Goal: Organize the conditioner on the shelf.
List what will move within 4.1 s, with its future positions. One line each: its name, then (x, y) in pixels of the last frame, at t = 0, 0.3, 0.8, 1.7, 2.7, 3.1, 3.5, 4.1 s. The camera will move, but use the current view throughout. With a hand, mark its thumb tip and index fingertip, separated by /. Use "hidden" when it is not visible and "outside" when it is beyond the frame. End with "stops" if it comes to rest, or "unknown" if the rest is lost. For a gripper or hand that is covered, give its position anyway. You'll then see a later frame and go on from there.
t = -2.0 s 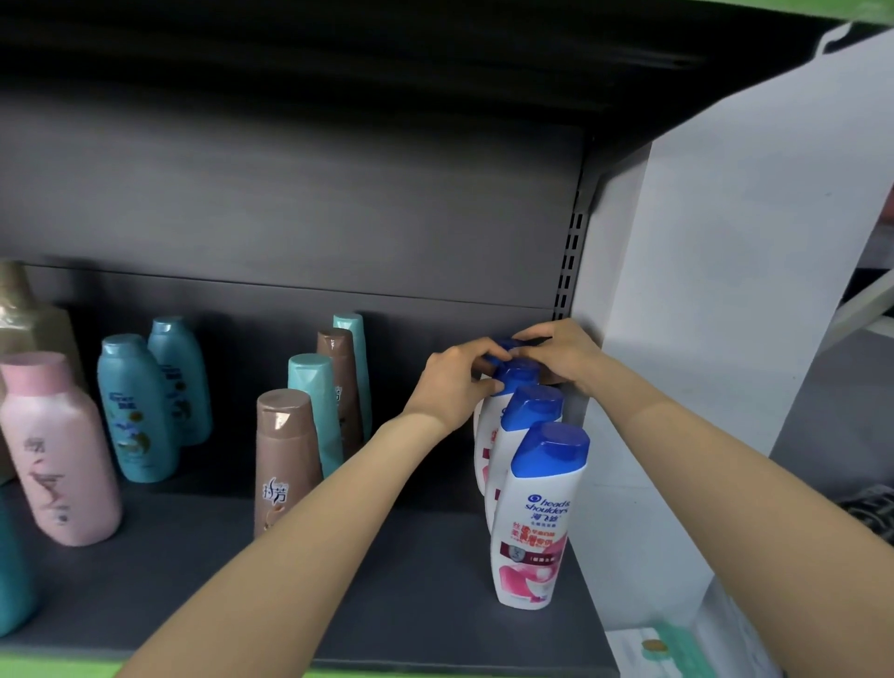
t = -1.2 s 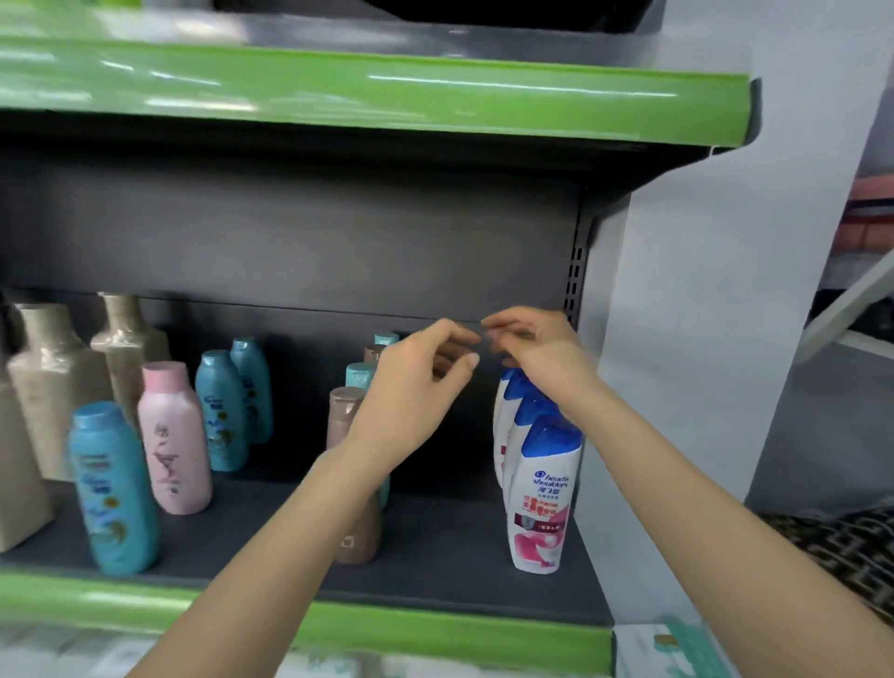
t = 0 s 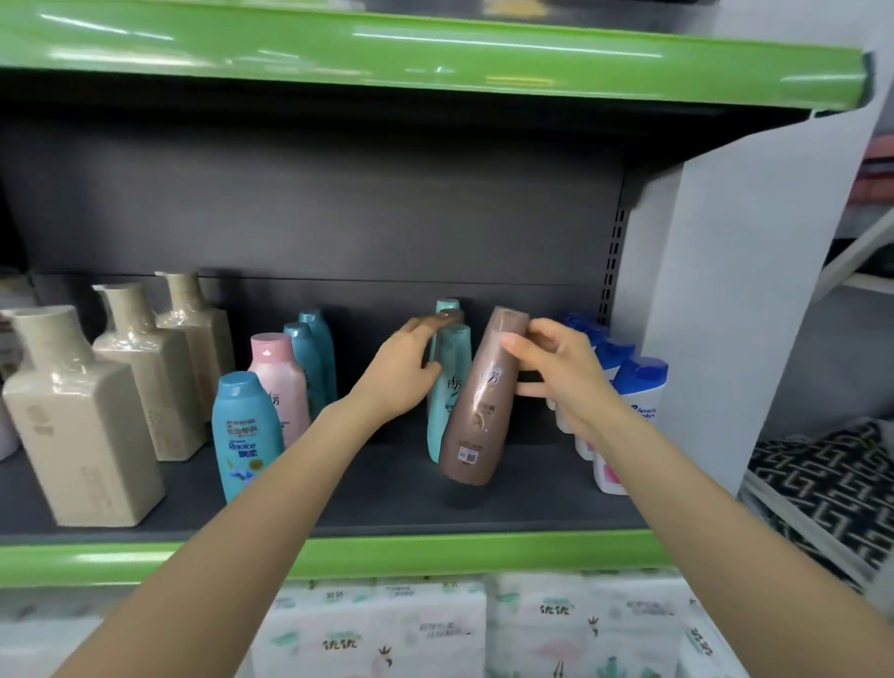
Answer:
brown shampoo bottle: (483, 400) (503, 382) (504, 374) (496, 395) (499, 397) (485, 403) (466, 429) (502, 430)
left hand: (428, 361)/(452, 312) (483, 372)/(488, 354) (482, 417)/(468, 372) (460, 456)/(432, 377) (480, 429)/(470, 395) (470, 437)/(466, 400) (455, 373)/(449, 339) (455, 375)/(456, 346)
right hand: (504, 335)/(500, 330) (543, 316)/(532, 317) (542, 323)/(541, 336) (551, 345)/(531, 331) (492, 339)/(490, 318) (484, 358)/(475, 334) (457, 395)/(449, 369) (498, 344)/(486, 323)

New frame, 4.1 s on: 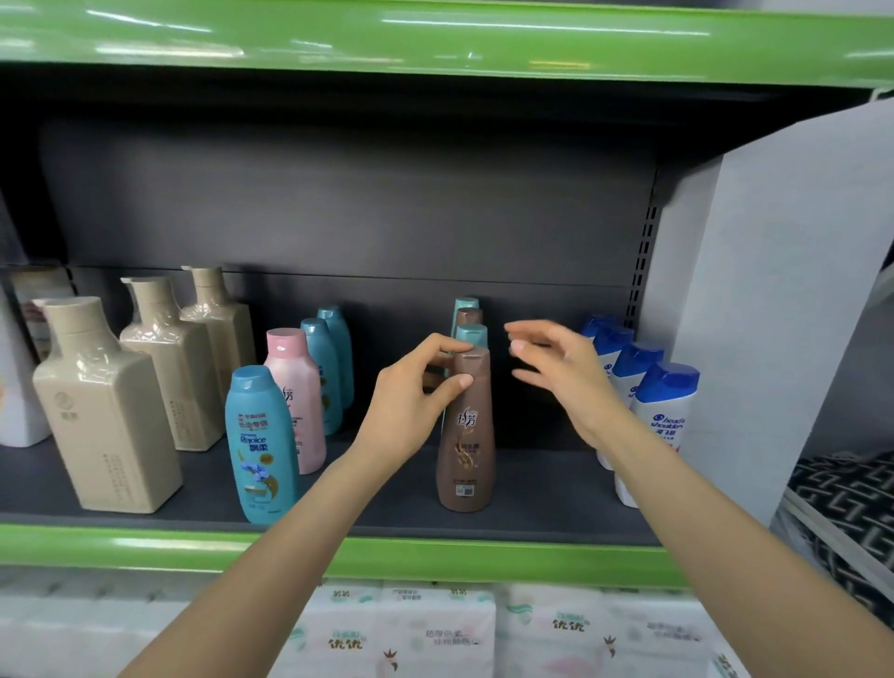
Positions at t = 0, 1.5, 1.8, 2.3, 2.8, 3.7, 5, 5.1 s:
teal shampoo bottle: (471, 343) (581, 413) (607, 402) (623, 399) (614, 398) (605, 392) (467, 370) (464, 373)
left hand: (468, 375)/(470, 346) (577, 411)/(556, 352) (584, 441)/(564, 402) (574, 462)/(555, 386) (550, 464)/(528, 366) (526, 413)/(539, 392) (471, 375)/(471, 348) (470, 376)/(470, 349)
right hand: (515, 345)/(503, 323) (598, 316)/(590, 313) (643, 310)/(622, 313) (654, 337)/(639, 332) (670, 343)/(636, 312) (620, 330)/(605, 311) (474, 350)/(473, 327) (473, 356)/(469, 330)

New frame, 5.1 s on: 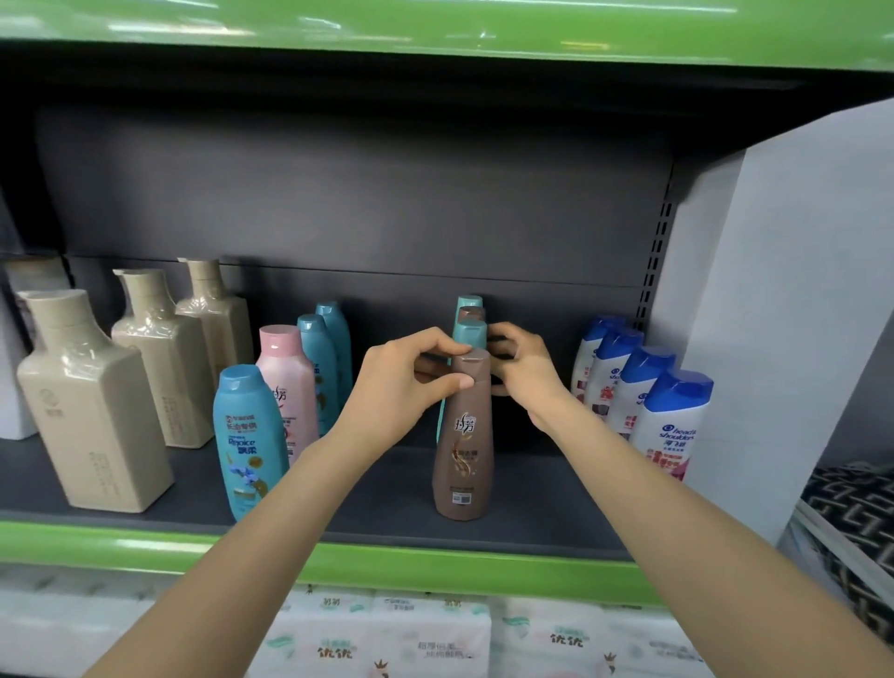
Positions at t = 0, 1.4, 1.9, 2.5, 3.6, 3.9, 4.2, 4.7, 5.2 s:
brown shampoo bottle: (471, 316) (505, 364) (552, 363) (580, 368) (550, 384) (538, 384) (533, 389) (532, 381) (533, 338)
left hand: (469, 381)/(470, 352) (457, 351)/(461, 326) (496, 302)/(503, 287) (569, 425)/(540, 367) (502, 468)/(494, 373) (475, 452)/(477, 365) (469, 449)/(470, 371) (482, 450)/(473, 377) (468, 387)/(469, 354)
right hand: (474, 358)/(470, 331) (494, 321)/(499, 312) (547, 286)/(548, 280) (639, 285)/(618, 286) (625, 324)/(603, 304) (613, 338)/(588, 306) (611, 352)/(581, 307) (609, 321)/(572, 306) (588, 289)/(583, 274)

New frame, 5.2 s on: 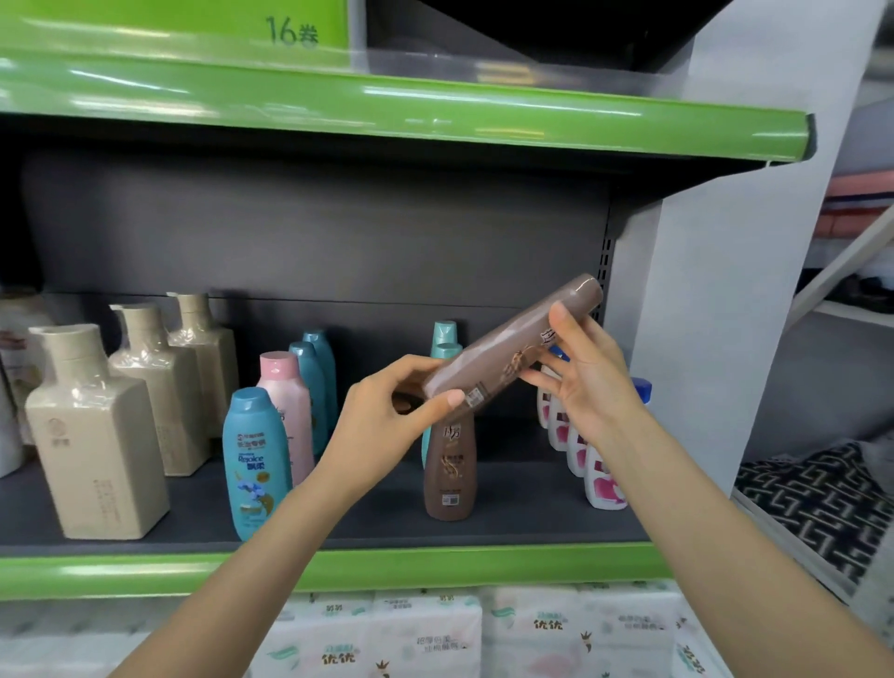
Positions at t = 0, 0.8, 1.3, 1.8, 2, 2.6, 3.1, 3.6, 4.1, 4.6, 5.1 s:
brown shampoo bottle: (510, 350) (501, 294) (472, 336) (453, 343) stops
teal shampoo bottle: (446, 334) (446, 334) (446, 334) (446, 334) (446, 334) (446, 334) (461, 351) (520, 350) (532, 403) (549, 379) (552, 379)
left hand: (459, 393)/(457, 366) (437, 355)/(445, 348) (437, 354)/(443, 347) (428, 362)/(442, 348) (430, 365)/(443, 347) (449, 348)/(453, 343) (447, 347)/(450, 343) (481, 318)/(487, 306) (550, 406)/(535, 369) (545, 429)/(521, 376) (540, 452)/(514, 385)
right hand: (549, 310)/(544, 299) (520, 273)/(545, 258) (455, 328)/(467, 321) (447, 356)/(443, 349) (450, 354)/(444, 346) (448, 321)/(450, 312) (454, 329)/(453, 320) (501, 292)/(508, 282) (564, 318)/(556, 321) (560, 343)/(559, 350) (606, 333)/(581, 326)

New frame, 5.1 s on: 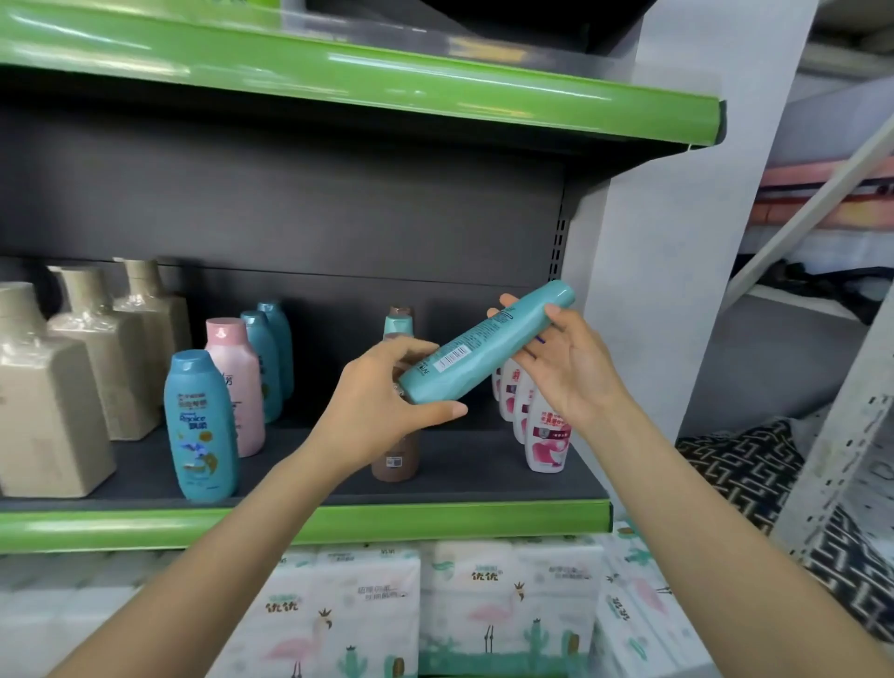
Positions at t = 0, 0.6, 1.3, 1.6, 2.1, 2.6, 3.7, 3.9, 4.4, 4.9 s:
teal shampoo bottle: (483, 345) (470, 345) (410, 306) (424, 276) (452, 260) (430, 315) (410, 321) (410, 319) (399, 328) (399, 328)
left hand: (465, 411)/(446, 350) (448, 411)/(426, 345) (363, 314)/(369, 323) (362, 280)/(345, 259) (389, 296)/(392, 288) (388, 309)/(402, 305) (369, 316)/(400, 305) (378, 314)/(399, 304) (351, 281)/(357, 274) (159, 320)/(178, 308)
right hand: (535, 304)/(515, 297) (532, 297)/(504, 292) (469, 283)/(456, 273) (470, 263)/(471, 253) (470, 248)/(483, 246) (425, 295)/(438, 286) (411, 323)/(408, 310) (406, 326)/(408, 311) (384, 270)/(378, 262) (236, 343)/(234, 329)

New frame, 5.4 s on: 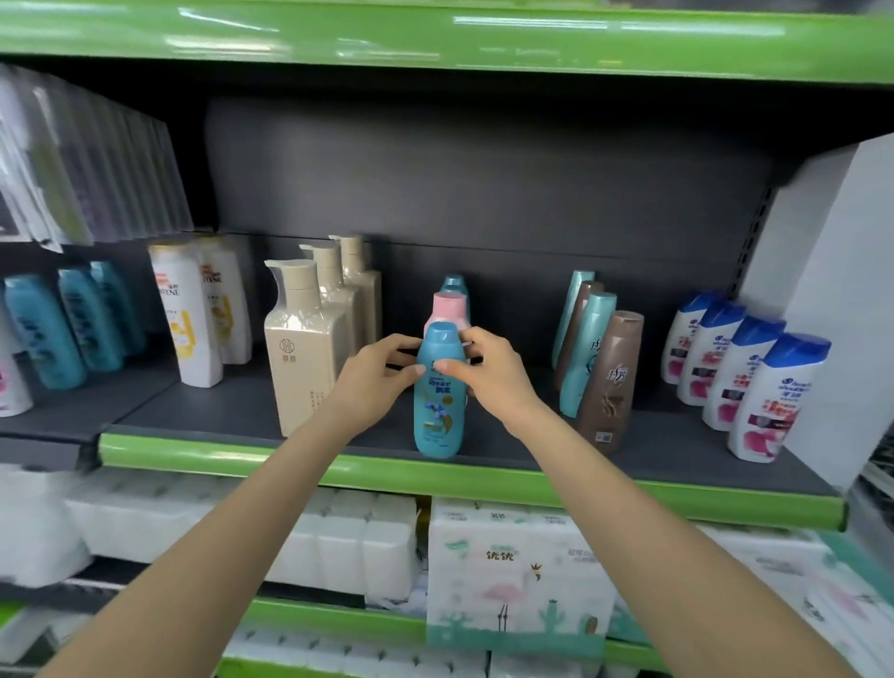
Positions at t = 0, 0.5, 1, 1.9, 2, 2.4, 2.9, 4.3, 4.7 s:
blue Rejoice bottle: (440, 391) (442, 354) (448, 338) (437, 331) (438, 324) (442, 346) (436, 375) (440, 382) (440, 382)
pink shampoo bottle: (448, 328) (448, 328) (448, 328) (448, 328) (448, 328) (448, 328) (448, 328) (467, 343) (505, 352)
left hand: (423, 365)/(428, 343) (447, 369)/(433, 354) (422, 396)/(415, 340) (405, 379)/(400, 330) (401, 364)/(402, 335) (424, 383)/(425, 357) (435, 356)/(432, 312) (440, 339)/(440, 322) (442, 339)/(443, 316)
right hand: (433, 361)/(440, 341) (463, 311)/(465, 303) (479, 303)/(464, 306) (488, 299)/(465, 299) (488, 299)/(465, 297) (457, 304)/(460, 296) (434, 340)/(440, 320) (461, 331)/(463, 315) (508, 315)/(511, 294)

